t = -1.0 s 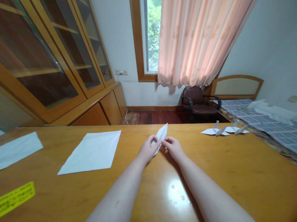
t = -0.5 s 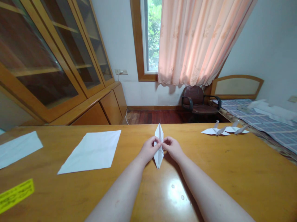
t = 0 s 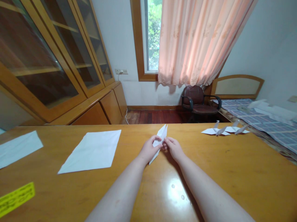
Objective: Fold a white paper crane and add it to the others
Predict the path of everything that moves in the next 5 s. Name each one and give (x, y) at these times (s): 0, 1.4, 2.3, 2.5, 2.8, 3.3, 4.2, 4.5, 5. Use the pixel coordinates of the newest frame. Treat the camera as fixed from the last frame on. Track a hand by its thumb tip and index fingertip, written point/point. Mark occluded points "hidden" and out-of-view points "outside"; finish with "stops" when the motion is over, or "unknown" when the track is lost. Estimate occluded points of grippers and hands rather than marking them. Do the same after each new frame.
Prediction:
partly folded white paper crane: (159, 141) (159, 144) (160, 144) (161, 144) (163, 144) (159, 143) (154, 138) (161, 145) (158, 140)
left hand: (162, 146)/(161, 141) (157, 139)/(158, 143) (158, 140)/(156, 134) (160, 140)/(160, 140) (161, 142)/(161, 141) (157, 140)/(154, 139) (153, 136)/(153, 132) (160, 142)/(162, 139) (156, 138)/(157, 134)
right hand: (164, 138)/(164, 145) (162, 140)/(163, 143) (161, 141)/(163, 143) (162, 140)/(163, 142) (162, 141)/(162, 141) (160, 142)/(161, 142) (158, 150)/(159, 148) (158, 145)/(159, 148) (158, 149)/(158, 147)

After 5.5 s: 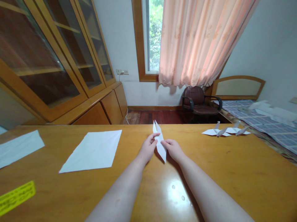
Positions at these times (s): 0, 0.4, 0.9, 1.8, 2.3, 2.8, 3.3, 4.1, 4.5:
left hand: (158, 141)/(159, 134) (160, 143)/(160, 134) (160, 142)/(158, 134) (160, 143)/(159, 138) (160, 146)/(160, 140) (161, 141)/(161, 142) (160, 140)/(157, 136) (161, 141)/(160, 136) (161, 143)/(158, 133)
right hand: (161, 141)/(163, 148) (164, 138)/(162, 145) (163, 141)/(162, 144) (160, 147)/(159, 141) (162, 144)/(161, 140) (162, 141)/(162, 142) (162, 141)/(164, 144) (162, 142)/(166, 141) (164, 138)/(165, 140)

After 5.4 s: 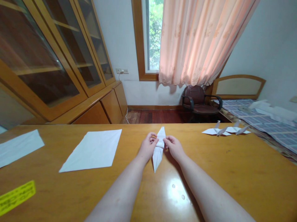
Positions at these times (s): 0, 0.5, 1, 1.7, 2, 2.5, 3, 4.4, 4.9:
right hand: (163, 139)/(164, 142) (158, 145)/(160, 149) (159, 144)/(159, 147) (160, 144)/(159, 147) stops

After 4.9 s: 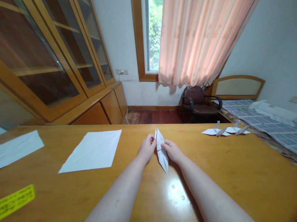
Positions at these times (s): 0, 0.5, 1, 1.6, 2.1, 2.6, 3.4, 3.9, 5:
left hand: (156, 139)/(156, 141) (160, 141)/(159, 139) (159, 141)/(159, 139) (159, 140)/(159, 136) (160, 142)/(161, 142) stops

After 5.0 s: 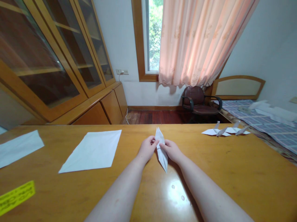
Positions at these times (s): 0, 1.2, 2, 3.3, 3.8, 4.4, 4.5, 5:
partly folded white paper crane: (161, 149) (161, 150) (162, 150) (163, 151) (158, 145) (160, 139) (159, 141) (158, 143)
left hand: (159, 141)/(159, 142) (160, 141)/(160, 142) (160, 141)/(159, 142) (160, 142)/(158, 142) (161, 141)/(164, 148) (163, 144)/(164, 147) (162, 143)/(164, 148) (158, 140)/(161, 144)
right hand: (159, 144)/(157, 146) (157, 149)/(157, 146) (157, 149)/(157, 149) (159, 147)/(157, 145) (162, 141)/(161, 149) (161, 141)/(161, 146) (161, 142)/(161, 147) (161, 142)/(164, 142)

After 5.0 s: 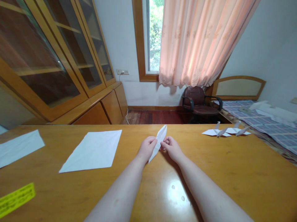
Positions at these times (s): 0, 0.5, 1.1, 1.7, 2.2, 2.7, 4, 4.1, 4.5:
partly folded white paper crane: (158, 143) (160, 144) (160, 143) (160, 138) (161, 135) stops
left hand: (158, 140)/(161, 144) (159, 140)/(157, 136) (162, 143)/(160, 137) (160, 141)/(160, 139) (160, 141)/(158, 143) (161, 141)/(158, 144) (159, 141)/(155, 145) stops

